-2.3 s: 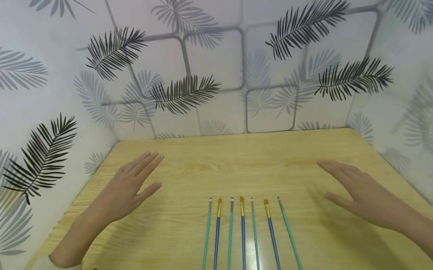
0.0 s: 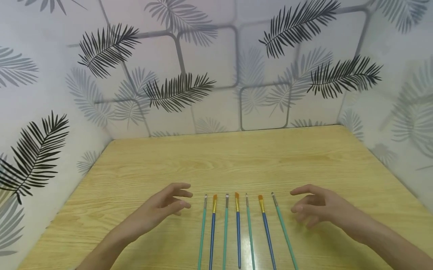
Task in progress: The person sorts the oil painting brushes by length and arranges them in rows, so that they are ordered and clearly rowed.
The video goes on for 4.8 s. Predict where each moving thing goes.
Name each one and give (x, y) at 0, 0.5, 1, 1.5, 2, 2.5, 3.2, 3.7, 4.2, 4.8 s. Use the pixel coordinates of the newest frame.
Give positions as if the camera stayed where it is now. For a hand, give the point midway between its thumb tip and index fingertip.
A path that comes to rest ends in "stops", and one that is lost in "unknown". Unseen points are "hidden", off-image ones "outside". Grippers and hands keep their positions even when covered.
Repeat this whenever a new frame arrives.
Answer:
left hand: (192, 189) (196, 194) (204, 199) (213, 205) (213, 209) (215, 212) (218, 211) stops
right hand: (291, 195) (285, 196) (276, 199) (269, 205) (265, 212) (264, 217) stops

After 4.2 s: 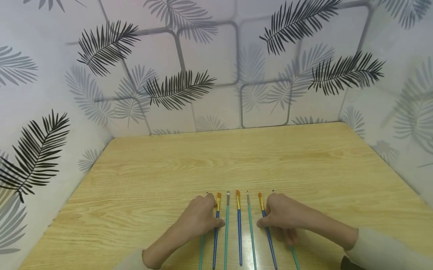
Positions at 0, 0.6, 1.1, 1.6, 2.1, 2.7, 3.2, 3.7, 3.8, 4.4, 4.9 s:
short blue paintbrush: (216, 230) (217, 230) (215, 229) (214, 224) (214, 221) (214, 219) (213, 210) (213, 202) (213, 201) (214, 188) (217, 184)
short blue paintbrush: (268, 230) (268, 230) (269, 221) (269, 220) (268, 219) (268, 217) (267, 205) (266, 191) (265, 189) (265, 178) (267, 176)
left hand: (221, 212) (220, 209) (219, 208) (218, 202) (219, 199) (218, 196) (217, 189) (217, 182) (218, 182) (218, 170) (218, 166)
right hand: (265, 219) (265, 218) (263, 209) (261, 207) (261, 207) (262, 206) (262, 197) (261, 184) (261, 183) (261, 174) (261, 171)

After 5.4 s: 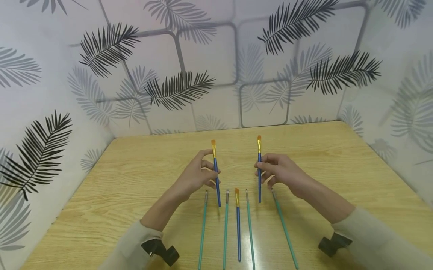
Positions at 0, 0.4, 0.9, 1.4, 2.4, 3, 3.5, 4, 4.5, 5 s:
short blue paintbrush: (216, 173) (215, 167) (216, 161) (217, 156) (220, 160) (219, 162) (220, 163) (222, 161) stops
short blue paintbrush: (260, 169) (259, 167) (259, 165) (256, 161) (245, 156) (244, 158) (241, 159) (243, 158) (242, 158) (238, 156)
right hand: (255, 165) (253, 161) (253, 160) (251, 156) (243, 152) (241, 155) (239, 155) (241, 155) (239, 155) (237, 152)

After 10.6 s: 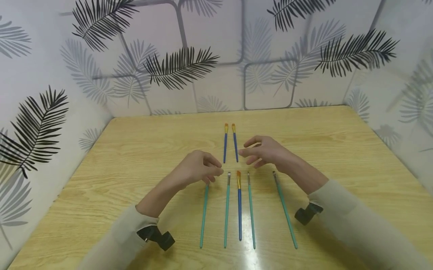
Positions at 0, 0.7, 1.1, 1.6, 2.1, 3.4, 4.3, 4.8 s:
long teal paintbrush: (227, 209) (227, 209) (227, 209) (228, 208) (226, 208) (225, 206) (205, 198) (196, 202)
left hand: (223, 168) (228, 183) (229, 186) (228, 191) (228, 194) (227, 193) (208, 180) (200, 185)
right hand: (241, 148) (243, 156) (243, 164) (242, 168) (245, 169) (241, 182) (240, 186) (240, 187)

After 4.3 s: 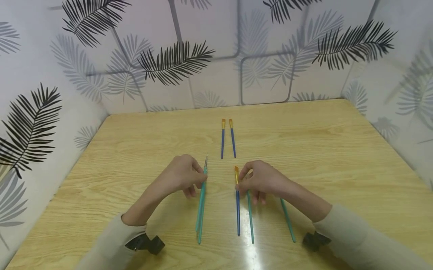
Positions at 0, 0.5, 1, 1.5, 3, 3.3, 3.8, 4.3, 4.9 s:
blue paintbrush with angled tip: (237, 200) (236, 201) (236, 200) (236, 201) (242, 175) (245, 173) (252, 153) (254, 147) (256, 136)
long teal paintbrush: (202, 195) (194, 199) (190, 202) (189, 204) (194, 205) stops
left hand: (206, 177) (198, 182) (196, 184) (195, 187) (199, 191) (200, 190) (199, 179) (216, 179) (232, 180)
right hand: (237, 182) (237, 183) (235, 187) (236, 193) (241, 167) (243, 164) (249, 149) (252, 141) (253, 133)

